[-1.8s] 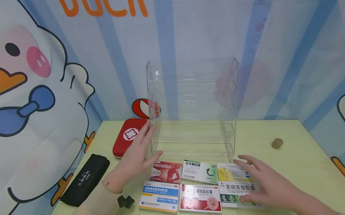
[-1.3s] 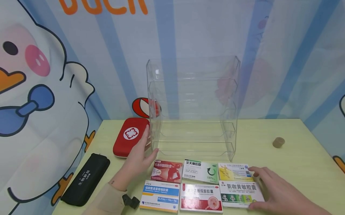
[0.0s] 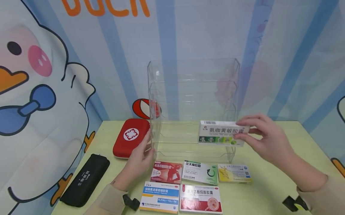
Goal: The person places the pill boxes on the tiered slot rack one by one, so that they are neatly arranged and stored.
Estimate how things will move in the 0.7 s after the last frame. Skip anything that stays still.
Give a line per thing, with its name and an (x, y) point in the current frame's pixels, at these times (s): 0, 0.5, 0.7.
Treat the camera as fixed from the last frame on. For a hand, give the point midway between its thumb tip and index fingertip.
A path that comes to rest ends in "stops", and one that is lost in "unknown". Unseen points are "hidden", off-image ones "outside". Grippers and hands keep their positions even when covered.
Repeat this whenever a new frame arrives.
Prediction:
white pill box with green picture strip: (223, 133) (198, 78) (194, 65)
right hand: (231, 131) (208, 79) (202, 67)

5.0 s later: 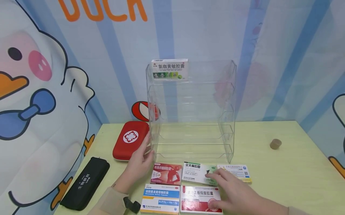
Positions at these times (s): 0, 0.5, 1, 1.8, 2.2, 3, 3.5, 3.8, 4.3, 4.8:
white and red pill box: (201, 199) (202, 200) (204, 200) (207, 162) (212, 117) (216, 54) (216, 51) (213, 58) (212, 66) (211, 68)
right hand: (202, 182) (205, 191) (207, 192) (216, 155) (221, 114) (228, 58) (225, 53) (222, 57) (219, 64) (219, 67)

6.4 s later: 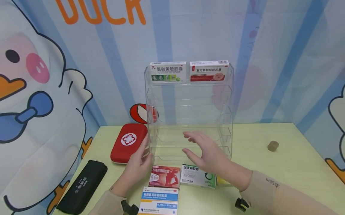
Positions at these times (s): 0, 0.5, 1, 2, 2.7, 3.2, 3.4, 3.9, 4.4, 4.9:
white, blue and orange pill box: (159, 201) (159, 201) (159, 201) (160, 203) (162, 202) (170, 184) (174, 168) (180, 114) (177, 90) (172, 94)
right hand: (182, 139) (172, 167) (169, 181) (170, 195) (171, 190) (180, 174) (185, 160) (192, 113) (188, 90) (182, 93)

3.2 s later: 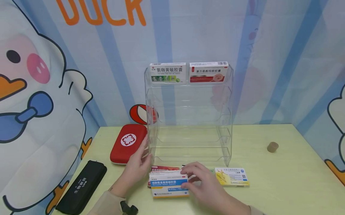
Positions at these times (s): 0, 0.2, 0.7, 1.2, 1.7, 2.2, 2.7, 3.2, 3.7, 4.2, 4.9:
white, blue and orange pill box: (169, 185) (173, 168) (180, 115) (177, 91) (172, 95) (168, 95) stops
right hand: (180, 174) (184, 160) (192, 114) (188, 91) (182, 93) (178, 94) (182, 94) (187, 108) (203, 136) (217, 162) (228, 168)

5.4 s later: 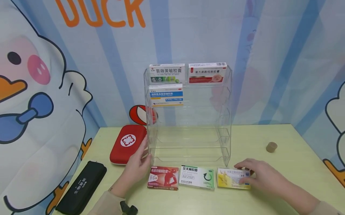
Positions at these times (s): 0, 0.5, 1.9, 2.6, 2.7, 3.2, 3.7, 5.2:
yellow and white pill box: (233, 179) (226, 162) (206, 91) (205, 97) stops
right hand: (230, 170) (227, 156) (208, 90) (206, 96) (206, 96) (208, 94) (202, 118) (201, 170)

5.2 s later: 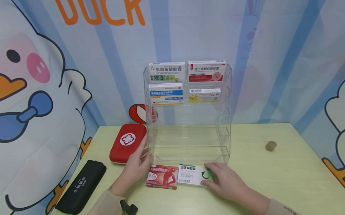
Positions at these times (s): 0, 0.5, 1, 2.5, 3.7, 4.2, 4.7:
white and green pill box with circular arrow: (195, 176) (195, 176) (195, 171) (175, 112) (169, 116) stops
right hand: (200, 168) (200, 169) (201, 164) (182, 110) (178, 114) (181, 115) (173, 132)

